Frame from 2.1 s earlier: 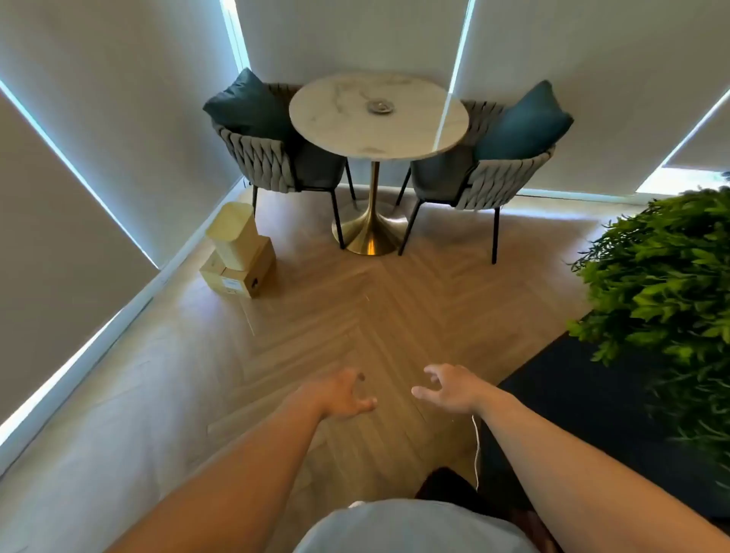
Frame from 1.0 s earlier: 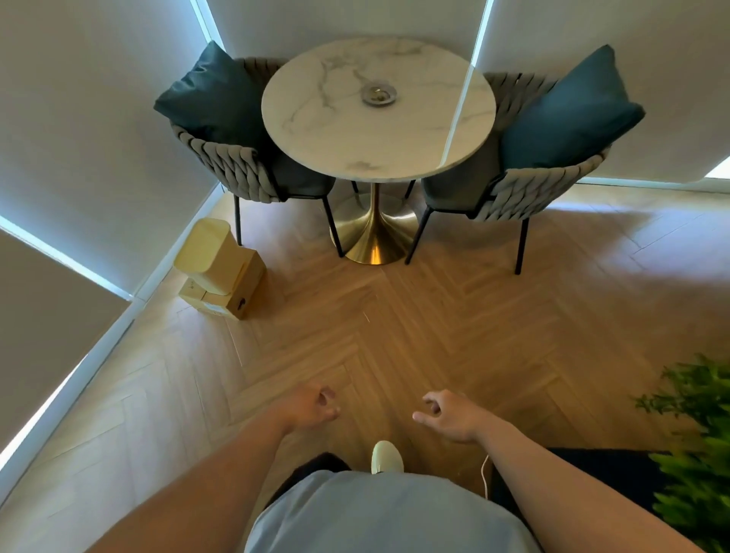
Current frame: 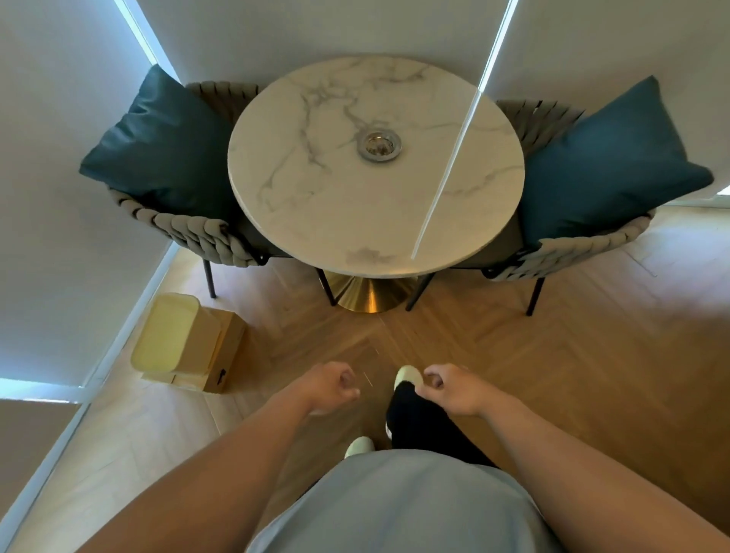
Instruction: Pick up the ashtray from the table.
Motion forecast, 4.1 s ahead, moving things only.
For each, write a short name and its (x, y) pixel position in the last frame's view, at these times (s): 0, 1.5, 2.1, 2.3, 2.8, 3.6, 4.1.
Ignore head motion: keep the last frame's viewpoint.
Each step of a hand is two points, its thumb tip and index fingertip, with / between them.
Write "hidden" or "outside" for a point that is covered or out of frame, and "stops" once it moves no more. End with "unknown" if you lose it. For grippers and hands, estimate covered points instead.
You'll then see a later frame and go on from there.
round metal ashtray: (379, 145) (379, 145) (378, 143) (379, 146) (379, 150) (379, 170) (371, 190)
left hand: (359, 391)/(354, 376) (359, 174)/(355, 176) (366, 152)/(354, 132) (370, 154)/(360, 130) (372, 160)/(366, 135) (374, 181)/(366, 155) (361, 203)/(357, 174)
right hand: (415, 385)/(422, 368) (391, 174)/(403, 176) (391, 151)/(396, 136) (389, 154)/(395, 135) (386, 164)/(392, 133) (390, 187)/(395, 153) (378, 209)/(389, 173)

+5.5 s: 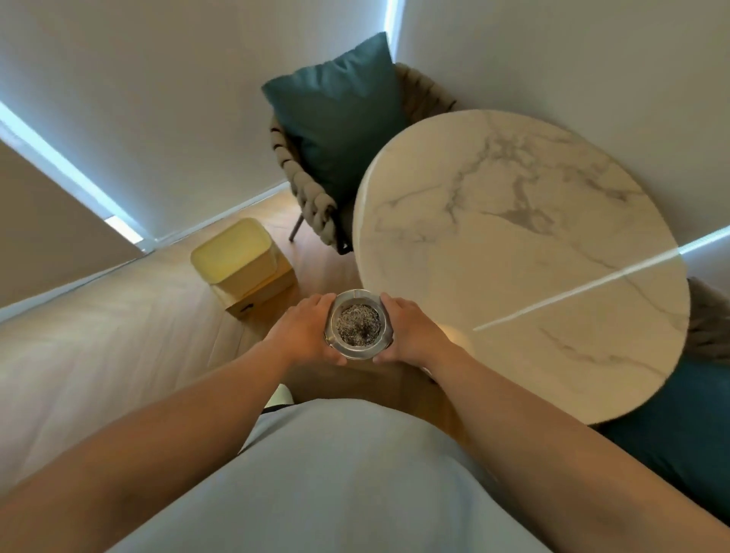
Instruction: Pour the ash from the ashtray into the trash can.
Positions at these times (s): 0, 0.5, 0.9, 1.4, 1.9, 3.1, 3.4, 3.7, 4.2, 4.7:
round metal ashtray: (358, 324) (219, 294) (189, 274) (198, 225) (200, 224) (226, 242) (227, 241) (227, 242) (233, 243) (226, 237)
left hand: (349, 363)/(343, 301) (219, 334)/(204, 276) (196, 313)/(174, 264) (211, 257)/(176, 223) (211, 250)/(180, 225) (235, 263)/(212, 240) (235, 260)/(211, 238) (235, 262)/(211, 239) (226, 274)/(197, 246) (225, 277)/(188, 244)
right hand: (371, 361)/(380, 296) (244, 326)/(244, 263) (218, 303)/(213, 249) (228, 249)/(212, 206) (229, 246)/(212, 209) (242, 255)/(233, 228) (248, 244)/(247, 241) (248, 244)/(248, 242) (253, 243)/(251, 241) (246, 238)/(243, 236)

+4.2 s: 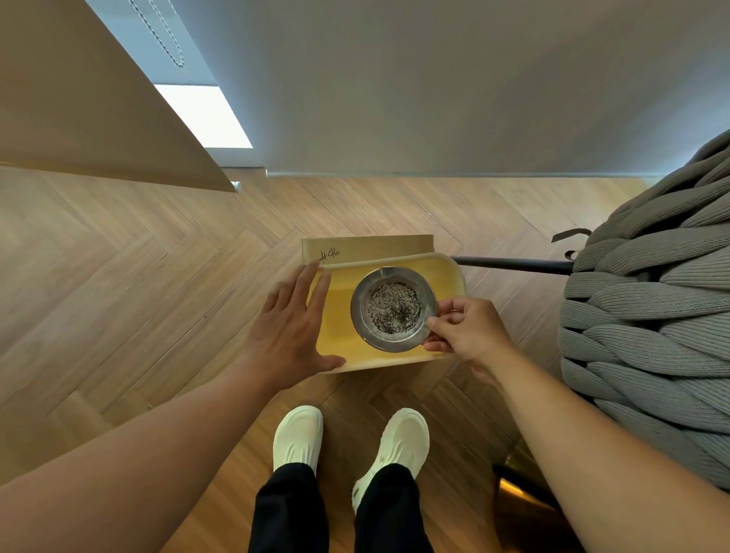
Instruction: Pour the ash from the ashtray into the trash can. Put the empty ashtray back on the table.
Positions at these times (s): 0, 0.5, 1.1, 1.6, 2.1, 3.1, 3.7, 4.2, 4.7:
round metal ashtray: (394, 309) (390, 298) (385, 303) (385, 303) (387, 306) (385, 309) (373, 313) (373, 319) (384, 326)
left hand: (343, 365)/(322, 271) (339, 379)/(307, 263) (338, 376)/(305, 261) (339, 377)/(305, 261) (340, 379)/(307, 262) (351, 362)/(338, 280) (364, 355)/(343, 280) (370, 364)/(347, 282) (368, 387)/(351, 281)
right hand: (428, 322)/(428, 318) (423, 311)/(423, 309) (426, 321)/(419, 311) (428, 322)/(420, 309) (429, 327)/(422, 314) (423, 317)/(421, 309) (395, 350)/(398, 286) (388, 363)/(407, 276) (398, 380)/(424, 279)

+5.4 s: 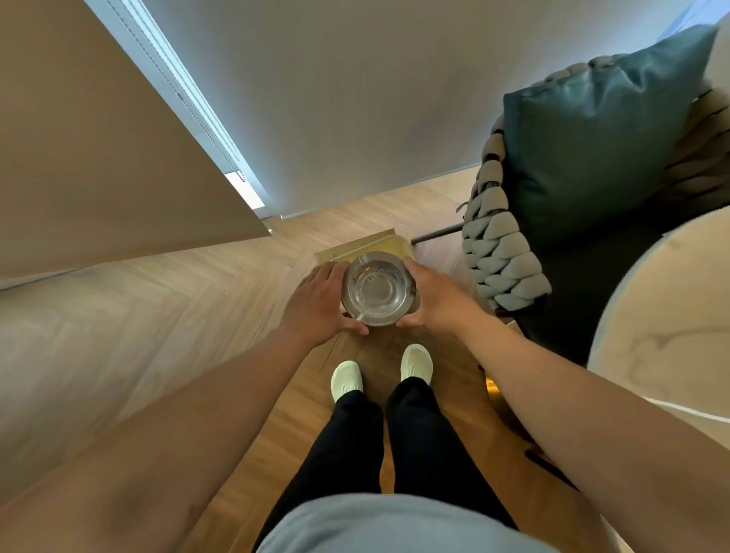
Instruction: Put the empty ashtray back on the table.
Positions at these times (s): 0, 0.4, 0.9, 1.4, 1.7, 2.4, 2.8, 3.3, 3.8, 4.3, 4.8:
round metal ashtray: (378, 288) (385, 347) (446, 421) outside outside outside outside outside outside outside outside
left hand: (372, 334)/(349, 267) (370, 401)/(355, 313) (413, 470)/(430, 377) outside outside outside outside outside outside outside outside
right hand: (392, 327)/(402, 257) (401, 395)/(409, 322) (441, 467)/(486, 389) outside outside outside outside outside outside outside outside

